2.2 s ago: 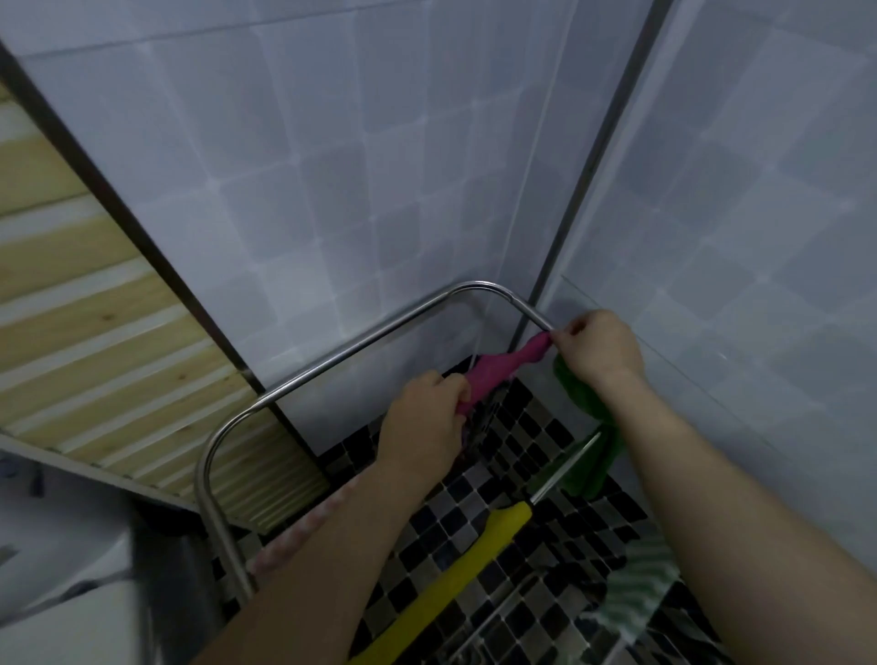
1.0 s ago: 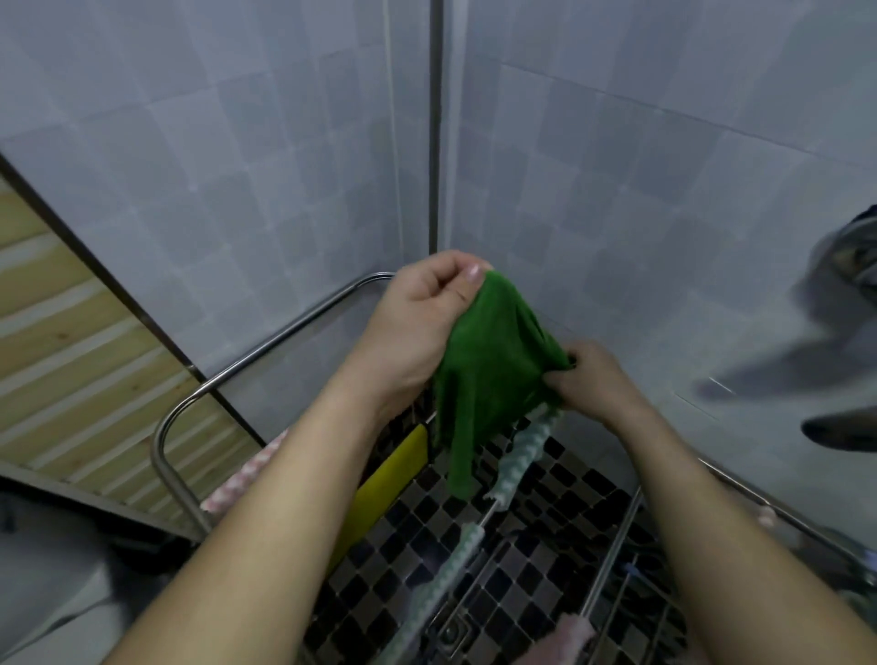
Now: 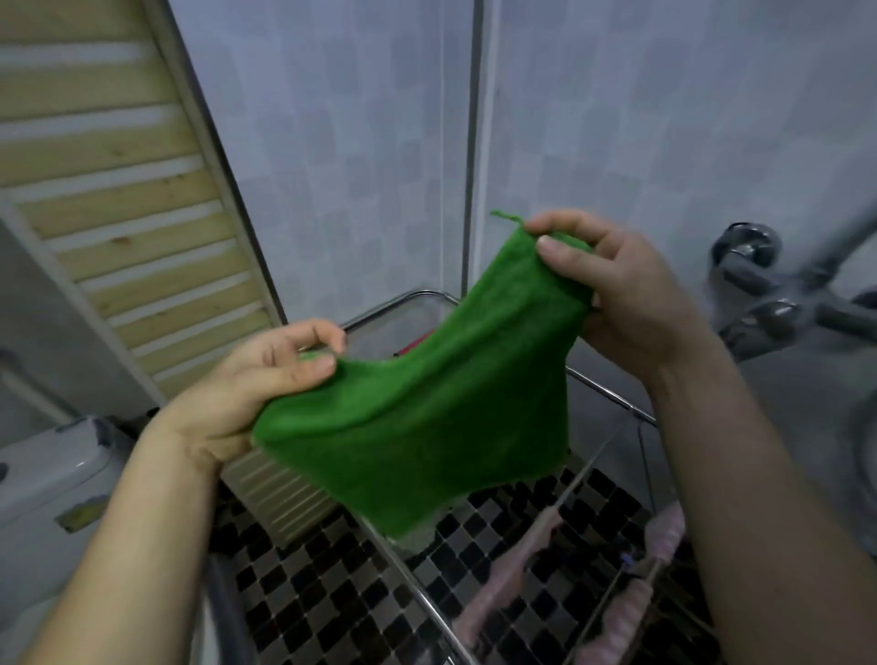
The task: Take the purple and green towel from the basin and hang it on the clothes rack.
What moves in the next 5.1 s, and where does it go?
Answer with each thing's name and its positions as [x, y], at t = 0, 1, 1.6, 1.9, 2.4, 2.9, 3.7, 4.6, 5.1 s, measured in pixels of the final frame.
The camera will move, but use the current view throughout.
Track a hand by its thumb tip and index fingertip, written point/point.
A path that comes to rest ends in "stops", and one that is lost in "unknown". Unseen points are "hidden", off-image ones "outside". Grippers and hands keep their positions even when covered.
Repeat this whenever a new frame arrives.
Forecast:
green towel: [445, 398] hidden hidden outside outside outside outside outside outside
right hand: [534, 250]/[530, 234] outside outside outside outside outside outside outside outside

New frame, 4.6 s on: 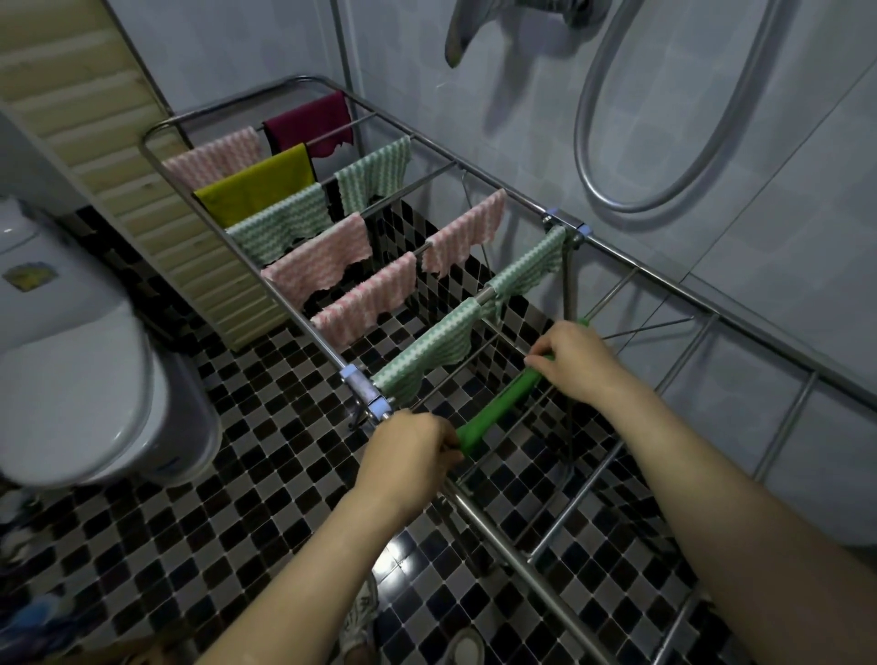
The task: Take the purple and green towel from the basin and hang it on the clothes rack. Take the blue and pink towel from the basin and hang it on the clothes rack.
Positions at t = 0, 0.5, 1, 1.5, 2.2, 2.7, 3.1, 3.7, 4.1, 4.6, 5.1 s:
left hand: [461, 445]/[461, 437] [373, 437]/[388, 423] outside/[10, 533] outside outside outside outside outside outside outside outside
right hand: [525, 358]/[529, 359] [474, 335]/[471, 335] [64, 411]/[58, 416] outside outside outside outside outside outside outside outside

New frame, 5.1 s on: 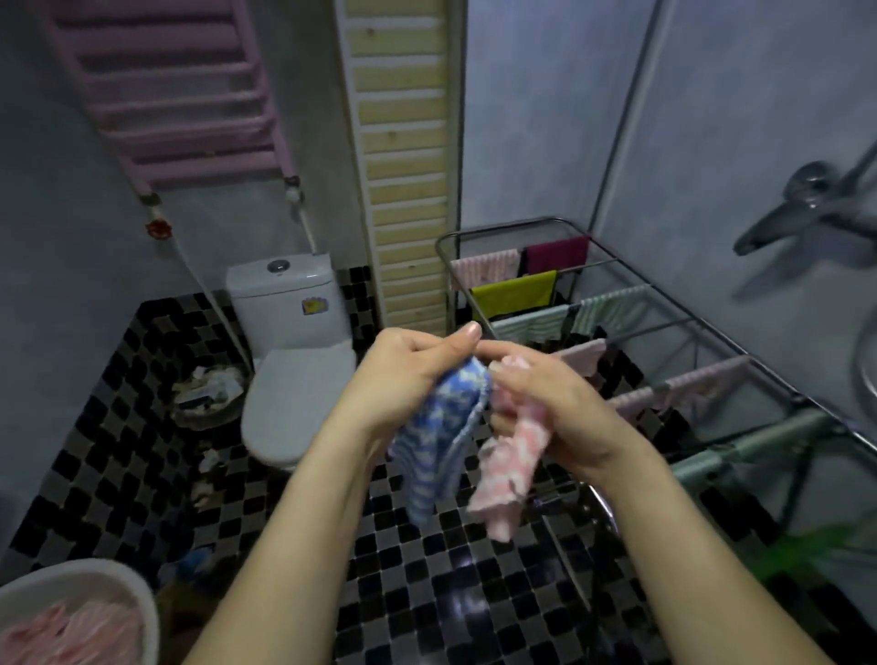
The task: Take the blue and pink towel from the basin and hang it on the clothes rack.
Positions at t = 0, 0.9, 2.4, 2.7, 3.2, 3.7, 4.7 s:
blue zigzag towel: [441, 436] [677, 355] [656, 339] [644, 349] [671, 316] [658, 325] [658, 325]
pink zigzag towel: [510, 459] [774, 372] [678, 364] [672, 360] [693, 330] [681, 322] [603, 320]
left hand: [481, 324]/[460, 385] [654, 306]/[645, 315] [634, 328]/[633, 328] [623, 323]/[628, 327] [662, 302]/[668, 304] [697, 270]/[717, 292] [646, 241]/[651, 247]
right hand: [480, 384]/[453, 366] [768, 299]/[768, 301] [679, 328]/[681, 331] [678, 326]/[680, 328] [704, 295]/[702, 295] [704, 305]/[696, 301] [647, 277]/[647, 255]

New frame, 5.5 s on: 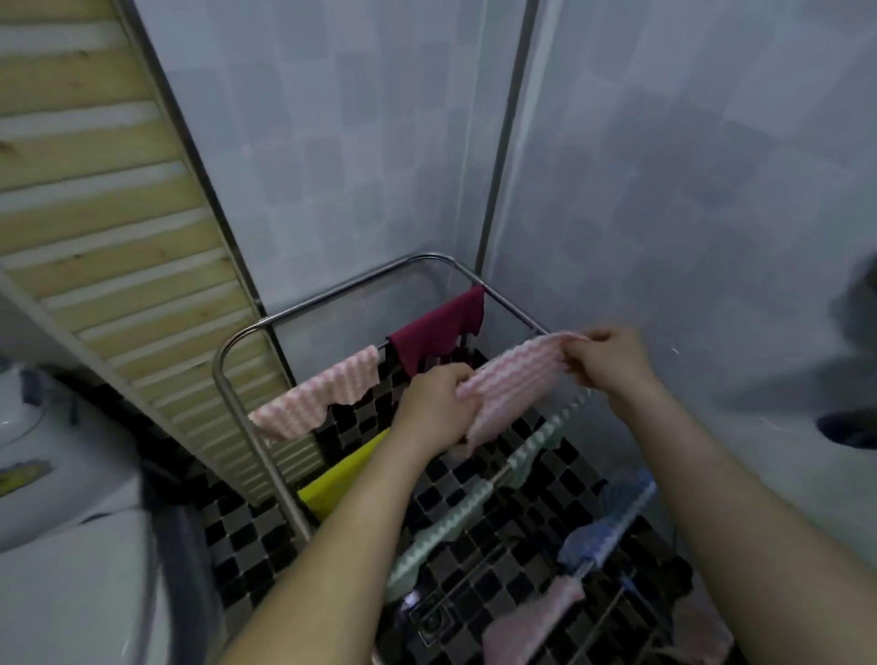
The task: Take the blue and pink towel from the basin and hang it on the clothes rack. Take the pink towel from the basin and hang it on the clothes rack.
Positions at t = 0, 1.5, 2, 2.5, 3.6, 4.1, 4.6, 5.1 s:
pink zigzag towel: [514, 384] [478, 372] [496, 360] stops
left hand: [474, 395]/[482, 399] [452, 389]/[450, 367] [360, 459]/[381, 418] [336, 505]/[349, 468] unknown
right hand: [567, 350]/[564, 351] [503, 340]/[504, 340] [460, 394]/[452, 383] [413, 421]/[406, 388] unknown

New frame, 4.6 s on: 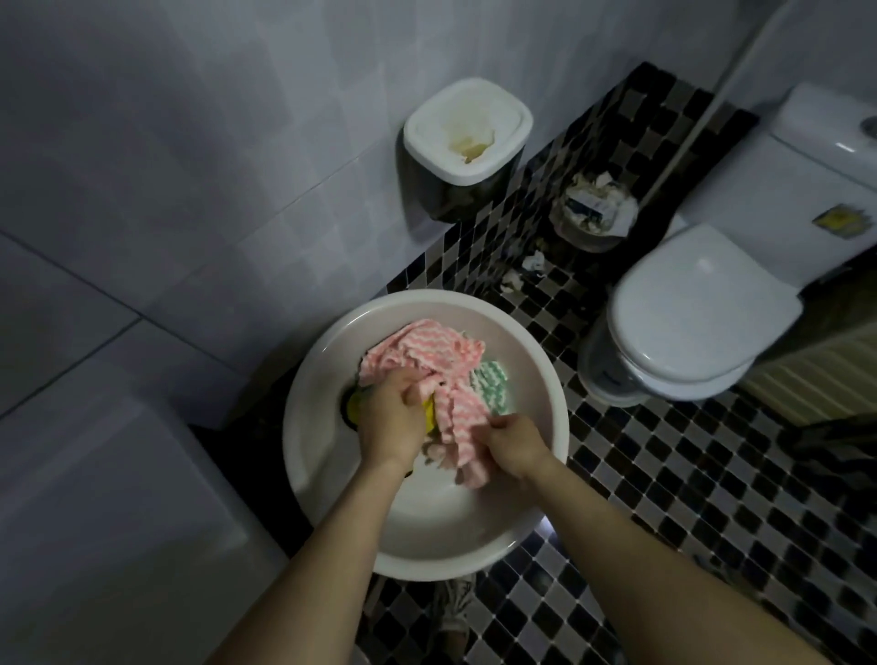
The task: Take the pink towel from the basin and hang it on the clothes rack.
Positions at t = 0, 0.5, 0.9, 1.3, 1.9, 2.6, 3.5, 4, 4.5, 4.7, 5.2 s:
pink zigzag towel: [428, 354] [435, 362] [541, 388] outside hidden hidden hidden hidden hidden hidden outside
pink zigzag towel: [466, 432] [458, 429] [539, 464] outside hidden hidden hidden hidden hidden hidden hidden
left hand: [411, 390]/[421, 376] [395, 335]/[423, 315] [523, 319]/[547, 302] outside unknown
right hand: [481, 433]/[476, 438] [466, 425]/[455, 437] [561, 453]/[539, 463] outside unknown

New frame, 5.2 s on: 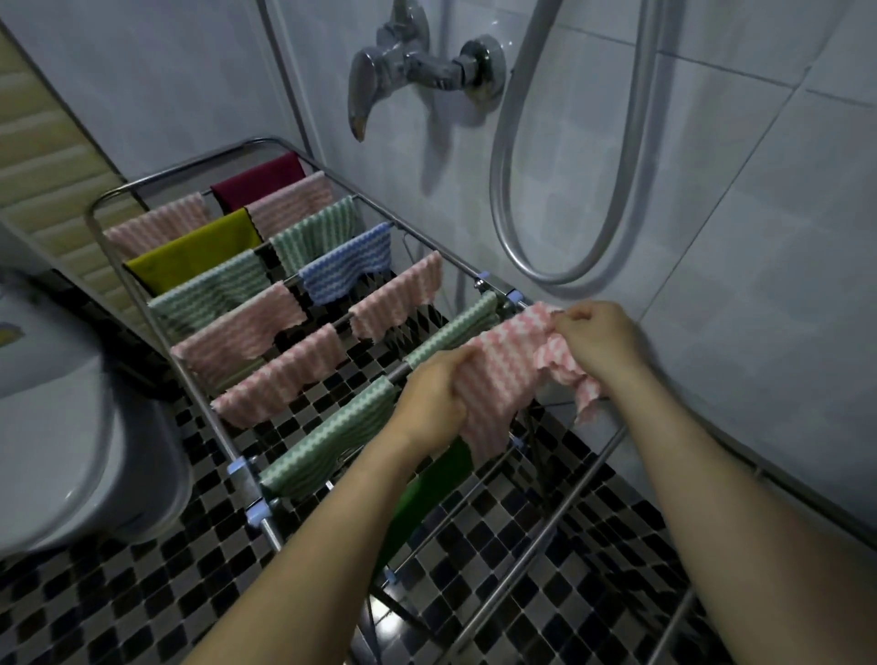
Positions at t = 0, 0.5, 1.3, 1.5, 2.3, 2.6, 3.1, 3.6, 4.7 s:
pink zigzag towel: [500, 373] [497, 412] [533, 374] stops
pink zigzag towel: [569, 370] [561, 395] [562, 406] [530, 450] outside outside outside outside outside
left hand: [451, 396]/[474, 346] [477, 426]/[471, 416] [481, 414]/[485, 414] [487, 423]/[500, 414] outside outside outside outside outside
right hand: [555, 312]/[558, 325] [548, 357]/[553, 365] [558, 368]/[552, 356] [537, 390]/[514, 384] [431, 659]/[391, 637] [482, 660]/outside outside outside [638, 656]/[632, 653]

